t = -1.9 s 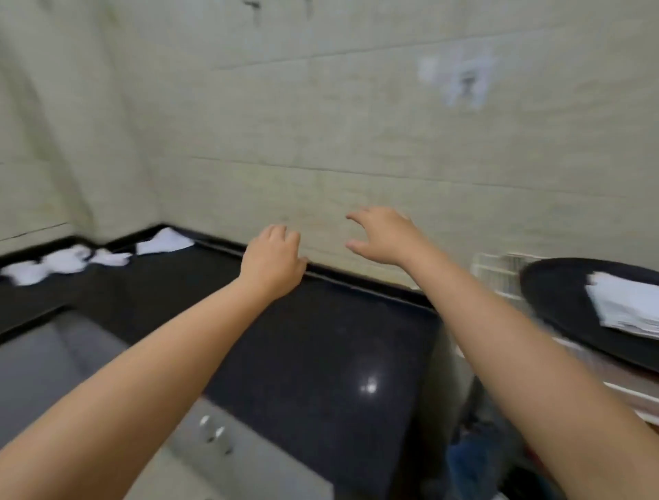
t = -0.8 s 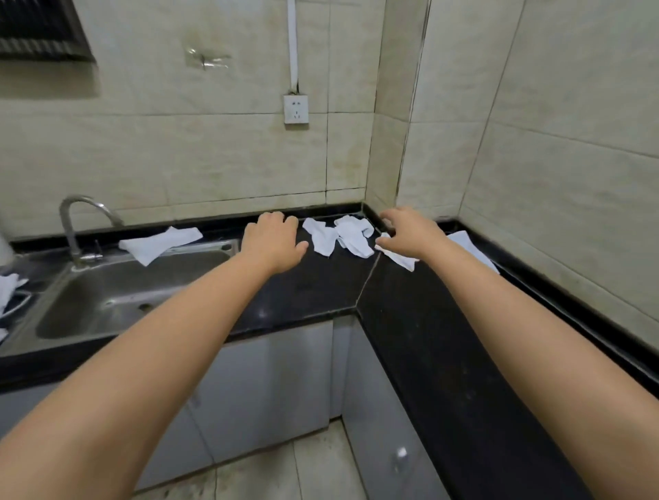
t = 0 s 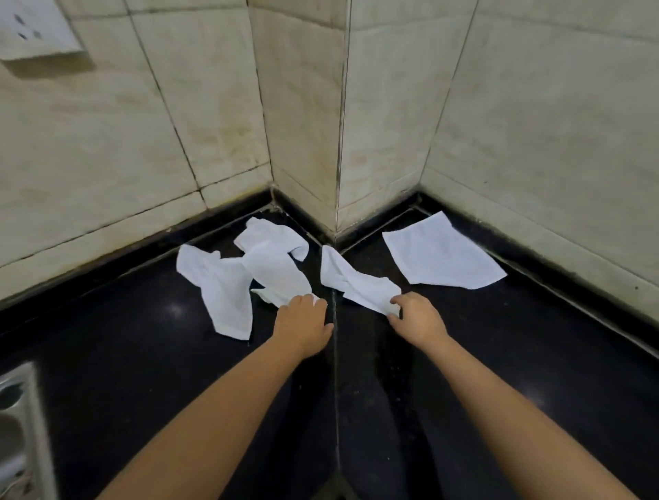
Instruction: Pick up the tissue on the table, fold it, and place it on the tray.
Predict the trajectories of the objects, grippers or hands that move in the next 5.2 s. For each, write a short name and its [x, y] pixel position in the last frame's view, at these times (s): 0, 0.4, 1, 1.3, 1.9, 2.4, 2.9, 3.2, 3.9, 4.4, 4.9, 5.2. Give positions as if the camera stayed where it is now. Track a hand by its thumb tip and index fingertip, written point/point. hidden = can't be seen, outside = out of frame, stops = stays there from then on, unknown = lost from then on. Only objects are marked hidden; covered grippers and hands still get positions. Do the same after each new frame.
white cloth tissue: [356, 283] [358, 284] [405, 330] [513, 384] outside outside outside outside outside outside stops
left hand: [332, 317]/[321, 299] [350, 301]/[349, 288] [384, 298]/[377, 303] [467, 284]/[464, 296] [463, 493]/outside [512, 439]/[508, 440] [513, 437]/[508, 426] [520, 434]/[510, 426] outside/[470, 496] [509, 497]/[504, 442] [510, 495]/[505, 439] [516, 498]/[506, 439]
right hand: [389, 313]/[392, 301] [399, 316]/[395, 306] [477, 356]/[464, 356] [653, 396]/[641, 386] outside outside outside outside outside outside outside outside

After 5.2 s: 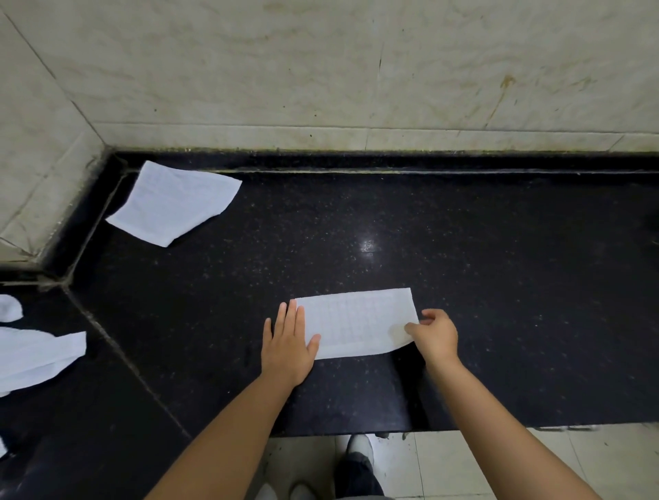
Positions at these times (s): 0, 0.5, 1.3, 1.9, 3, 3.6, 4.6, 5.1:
white cloth tissue: [355, 324] [322, 324] [311, 323] [341, 344] outside outside outside outside
left hand: [317, 327]/[297, 298] [231, 363]/[225, 370] [243, 380]/[225, 349] [331, 389]/[328, 361] outside outside outside outside
right hand: [410, 325]/[420, 312] [310, 379]/[304, 371] [327, 371]/[311, 351] [365, 363]/[358, 354] outside outside outside outside

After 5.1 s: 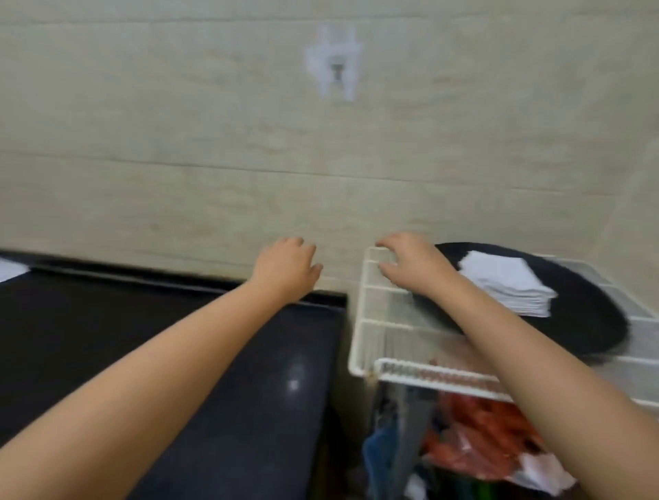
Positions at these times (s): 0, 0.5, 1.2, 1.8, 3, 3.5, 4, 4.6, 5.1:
left hand: [320, 261]/[309, 247] outside outside outside outside outside outside outside outside
right hand: [379, 261]/[374, 241] outside outside outside outside outside [5, 340]/[5, 344] [33, 340]/[39, 343] [7, 303]/[18, 305]

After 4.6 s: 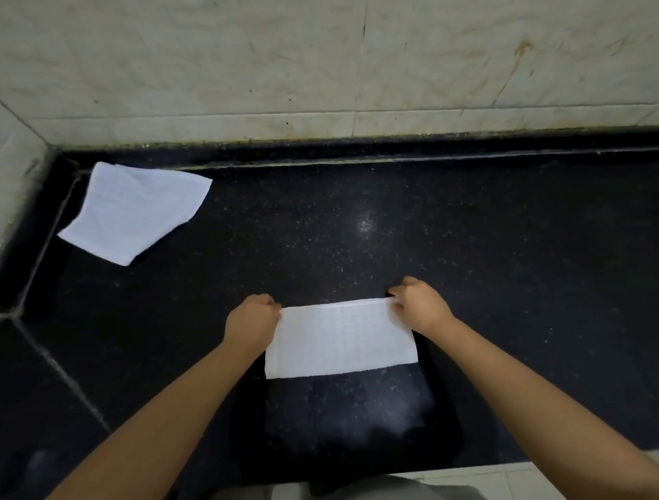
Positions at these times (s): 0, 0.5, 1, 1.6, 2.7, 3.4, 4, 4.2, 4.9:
white cloth tissue: [340, 338] [341, 279] [338, 323] [344, 321] [296, 324] [309, 326] outside outside outside
left hand: [275, 316]/[272, 315] [263, 279]/[266, 277] [282, 358]/[276, 351] [307, 315]/[286, 283] [239, 379]/[233, 362] [303, 373]/[301, 355] outside outside outside
right hand: [402, 298]/[393, 297] [412, 269]/[402, 265] [404, 336]/[412, 328] [403, 334]/[406, 335] [286, 370]/[277, 354] [342, 344]/[333, 340] outside outside outside

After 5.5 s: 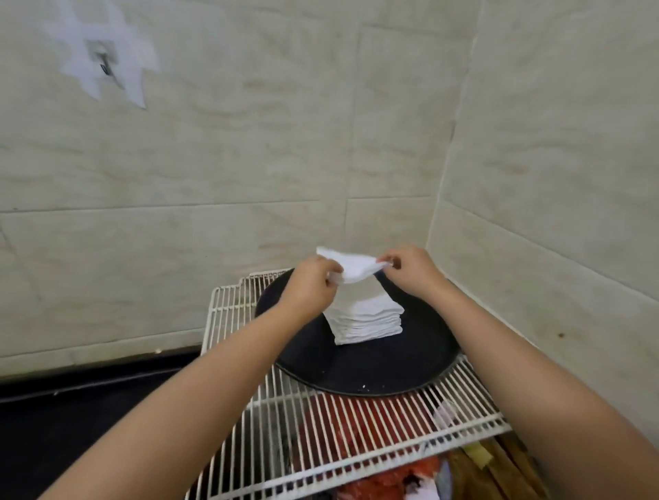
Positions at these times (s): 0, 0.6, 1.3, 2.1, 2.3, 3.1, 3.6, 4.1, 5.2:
white cloth tissue: [352, 265] [367, 286] [262, 388] hidden hidden hidden hidden hidden hidden
left hand: [328, 276]/[338, 267] [345, 303]/[348, 289] outside unknown
right hand: [388, 264]/[377, 260] [399, 308]/[395, 310] outside unknown

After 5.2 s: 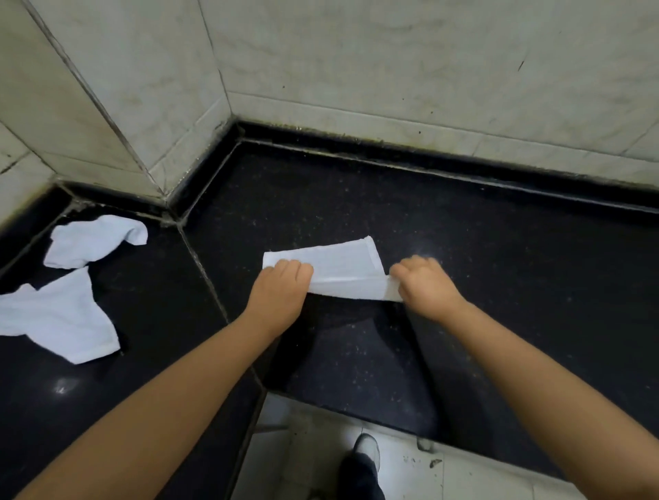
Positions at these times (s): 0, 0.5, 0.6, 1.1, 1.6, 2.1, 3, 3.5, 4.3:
white cloth tissue: [333, 269] [399, 300] [404, 340] [405, 333] [406, 334] [417, 252] [403, 309] [362, 291] [359, 301]
left hand: [292, 285]/[301, 281] [325, 329]/[330, 332] [339, 360]/[343, 361] [348, 287]/[345, 290] [346, 293]/[349, 290] [342, 275]/[339, 281] [363, 303]/[353, 272] [308, 281]/[295, 258] [332, 325]/[336, 319]
right hand: [409, 281]/[402, 281] [486, 351]/[472, 354] [484, 388]/[477, 394] [469, 308]/[456, 311] [470, 311]/[461, 313] [496, 295]/[484, 296] [461, 335]/[472, 344] [375, 299]/[377, 300] [399, 353]/[383, 329]

